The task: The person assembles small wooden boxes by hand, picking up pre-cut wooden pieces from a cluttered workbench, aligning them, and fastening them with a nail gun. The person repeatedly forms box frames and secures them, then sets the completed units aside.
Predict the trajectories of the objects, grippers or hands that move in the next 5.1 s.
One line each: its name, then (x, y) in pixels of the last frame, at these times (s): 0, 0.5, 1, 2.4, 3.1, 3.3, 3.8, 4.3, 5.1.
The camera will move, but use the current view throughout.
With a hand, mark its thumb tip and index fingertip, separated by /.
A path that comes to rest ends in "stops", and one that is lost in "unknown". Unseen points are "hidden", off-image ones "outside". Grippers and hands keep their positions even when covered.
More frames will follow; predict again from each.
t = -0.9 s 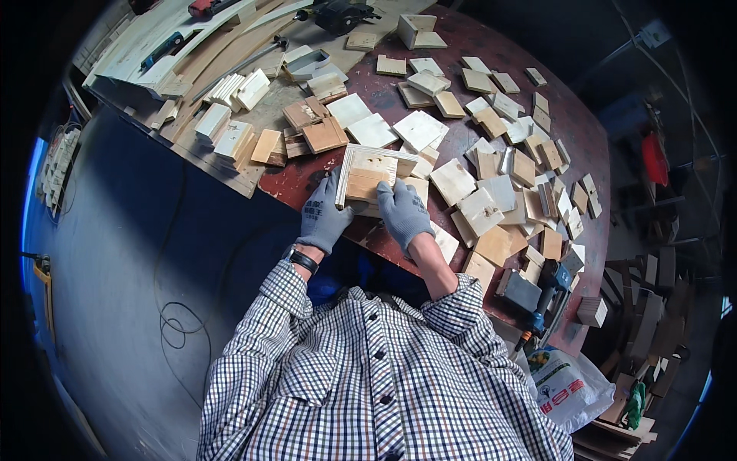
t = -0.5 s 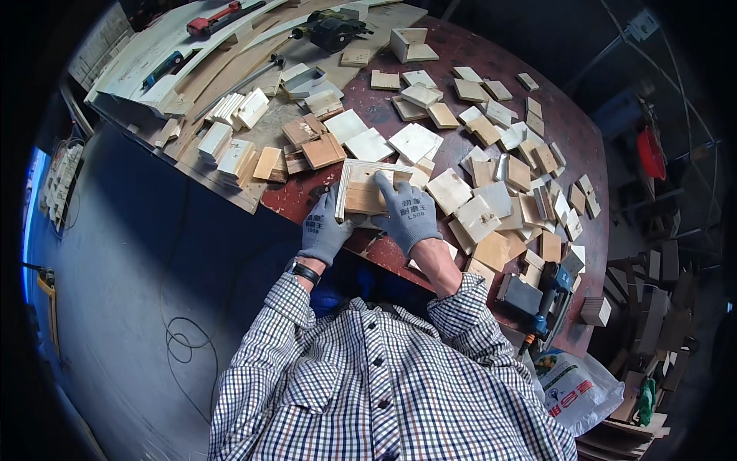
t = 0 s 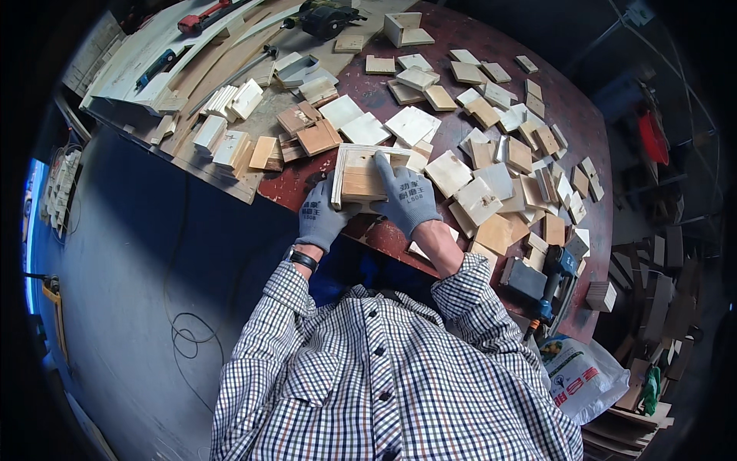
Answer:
blue pneumatic nail gun: (556, 277) (556, 277) (556, 277) (556, 277) (556, 277) (556, 277) (558, 276) (599, 276) (420, 181)
orange-brown wooden piece: (364, 181) (365, 180) (367, 179) (435, 234) (441, 234) stops
pale knotty wooden piece: (364, 160) (364, 160) (363, 160) (431, 220) (438, 218) stops
left hand: (360, 207)/(337, 177) (358, 206)/(339, 182) (363, 207)/(340, 176) (361, 209)/(334, 185) (353, 208)/(324, 186) (352, 209)/(322, 186) (358, 210)/(328, 184) (369, 212)/(339, 179) (370, 209)/(344, 176)
right hand: (376, 207)/(382, 157) (379, 204)/(385, 154) (381, 204)/(386, 155) (446, 236)/(452, 212) (383, 196)/(400, 187) (510, 239)/(522, 230) (541, 279)/(554, 287) (572, 283)/(582, 280) (401, 186)/(405, 193)

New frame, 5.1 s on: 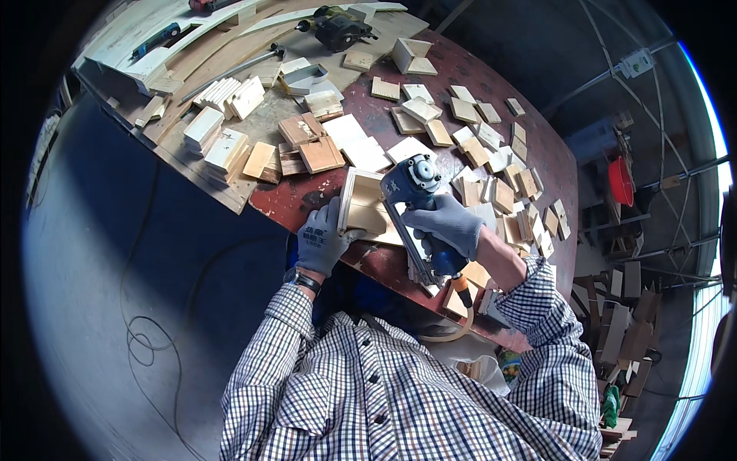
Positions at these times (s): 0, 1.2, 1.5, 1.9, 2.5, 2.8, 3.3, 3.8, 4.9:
three-sided wooden box frame: (364, 204) (365, 205) (354, 199) (351, 199) (350, 201) (362, 200) (373, 203) stops
blue pneumatic nail gun: (419, 213) (414, 213) (394, 225) (391, 224) (388, 224) (412, 231) (527, 328) (509, 339) (505, 345)
orange-brown wooden piece: (430, 264) (430, 264) (430, 264) (430, 264) (430, 264) (430, 264) (430, 264) (420, 261) (467, 294)
left hand: (359, 233)/(338, 197) (361, 234)/(337, 199) (359, 231)/(338, 201) (354, 233)/(335, 197) (355, 236)/(339, 203) (358, 232)/(337, 196) (347, 255)/(310, 221) (413, 277)/(425, 225) (448, 312)/(475, 277)
right hand: (406, 218)/(405, 223) (396, 222)/(399, 223) (384, 240)/(387, 242) (380, 242)/(383, 243) (382, 243)/(388, 243) (400, 247)/(399, 243) (512, 328)/(519, 320) (492, 344)/(499, 338) (490, 348)/(490, 345)

